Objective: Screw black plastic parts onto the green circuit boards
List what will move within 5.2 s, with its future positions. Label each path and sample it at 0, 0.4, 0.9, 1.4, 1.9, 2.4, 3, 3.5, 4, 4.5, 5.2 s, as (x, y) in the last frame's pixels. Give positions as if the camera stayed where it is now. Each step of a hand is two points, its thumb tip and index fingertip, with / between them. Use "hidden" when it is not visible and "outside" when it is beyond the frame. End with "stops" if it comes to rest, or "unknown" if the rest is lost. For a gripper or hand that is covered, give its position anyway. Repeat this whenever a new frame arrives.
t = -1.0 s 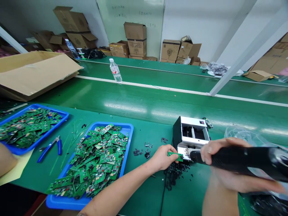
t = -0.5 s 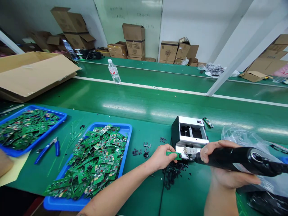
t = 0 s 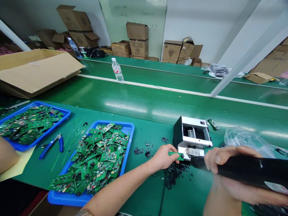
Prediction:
black electric screwdriver: (245, 170) (236, 163) (233, 170) (232, 163) (217, 163) (218, 163) (218, 163) (218, 163) (218, 163) (218, 163) (255, 175)
green circuit board: (176, 155) (177, 156) (177, 155) (170, 154) (163, 151) (165, 151) (167, 162) (168, 169) (169, 170) (169, 159) (173, 152)
small black plastic part: hidden hidden hidden hidden hidden hidden hidden (173, 176) (174, 176) (175, 163) hidden
left hand: (178, 156)/(177, 154) (178, 155)/(177, 154) (178, 156)/(177, 154) (172, 152)/(169, 153) (169, 147)/(166, 147) (171, 153)/(169, 153) (168, 164)/(173, 163) (169, 175)/(172, 171) (170, 175)/(175, 172) (173, 162)/(174, 160) (180, 153)/(174, 152)
right hand: outside/(242, 151) outside/(227, 146) outside/(213, 151) (265, 167)/(233, 144) (215, 153)/(217, 155) (193, 173)/(191, 168) (176, 173)/(171, 172) (175, 173)/(172, 177) (176, 174)/(173, 179) (194, 168)/(190, 163) (236, 169)/(231, 161)

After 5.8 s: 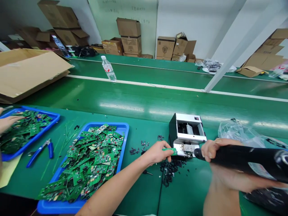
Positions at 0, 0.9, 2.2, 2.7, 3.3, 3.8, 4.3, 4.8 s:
black electric screwdriver: hidden (222, 147) (234, 159) (235, 158) (231, 161) (224, 158) (222, 163) (226, 152)
green circuit board: (170, 151) (169, 152) (169, 151) (169, 151) (169, 151) (168, 151) (169, 152) (156, 132)
left hand: (175, 152)/(171, 151) (175, 152)/(172, 152) (174, 152)/(172, 152) (174, 153)/(172, 152) (174, 153)/(172, 153) (174, 153)/(172, 153) (174, 153)/(173, 153) (161, 133)/(160, 133)
right hand: outside/(221, 145) outside/(209, 134) outside/(214, 145) (282, 188)/(209, 146) outside/(207, 147) (274, 190)/(198, 146) (241, 176)/(195, 152) (245, 148)/(221, 139)

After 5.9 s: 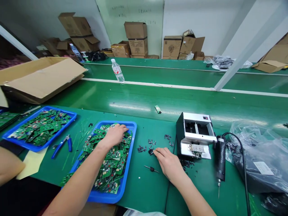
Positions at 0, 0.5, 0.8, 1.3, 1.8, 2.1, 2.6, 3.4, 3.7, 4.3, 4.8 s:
black electric screwdriver: (220, 158) (220, 158) (220, 158) (220, 158) (220, 158) (220, 158) (220, 158) (221, 158) (252, 164) (251, 161) (243, 155)
green circuit board: hidden (123, 129) (150, 140) (165, 166) (166, 164) (167, 164) (168, 165) (175, 149) (178, 150) stops
small black plastic part: hidden hidden (161, 160) (171, 167) (171, 169) (173, 168) (173, 168) hidden hidden hidden hidden
left hand: (122, 133)/(128, 130) (126, 131)/(126, 130) (150, 140)/(149, 140) (167, 166)/(169, 167) (166, 166)/(168, 167) (167, 165)/(172, 166) (168, 166)/(173, 166) (175, 146)/(176, 149) (179, 148)/(179, 150) stops
right hand: (160, 156)/(152, 152) (159, 158)/(158, 158) (158, 161)/(159, 162) (174, 165)/(173, 166) (175, 168)/(173, 171) (177, 168)/(175, 171) (178, 167)/(175, 170) (213, 150)/(222, 149) (246, 160)/(243, 154) outside/(226, 144) outside/(212, 144)

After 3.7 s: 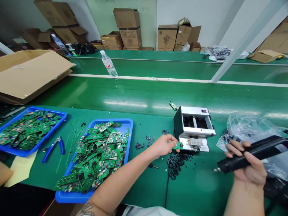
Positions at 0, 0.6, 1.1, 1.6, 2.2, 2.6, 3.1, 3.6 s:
black electric screwdriver: (250, 154) (254, 154) (245, 148) (234, 134) (228, 132) (224, 130) (224, 137) (248, 148)
right hand: (244, 151)/(241, 145) outside/(227, 138) outside/(212, 138) outside/(205, 126) (282, 147)/(201, 126) (268, 146)/(195, 128) (268, 158)/(195, 136) outside/(221, 141)

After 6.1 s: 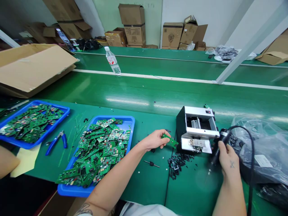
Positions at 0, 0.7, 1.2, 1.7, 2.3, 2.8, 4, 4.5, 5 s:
black electric screwdriver: hidden (216, 152) (216, 152) (216, 152) (216, 152) (216, 152) (215, 152) (258, 165) (259, 159)
green circuit board: (170, 141) (165, 139) (167, 148) (172, 157) (178, 157) (177, 157) (176, 145) (178, 144) (178, 144)
small black plastic part: hidden hidden (173, 158) (180, 160) (186, 158) (184, 159) hidden hidden hidden
left hand: (170, 141)/(170, 139) (170, 138)/(170, 138) (170, 149)/(173, 146) (176, 161)/(177, 157) (181, 160)/(184, 156) (181, 162)/(183, 157) (181, 146)/(179, 146) stops

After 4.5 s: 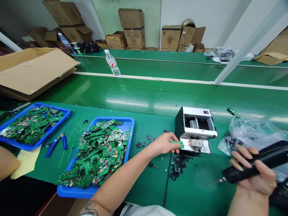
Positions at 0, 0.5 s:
black electric screwdriver: (256, 164) (254, 157)
right hand: (255, 155)/(243, 146) outside/(231, 139)

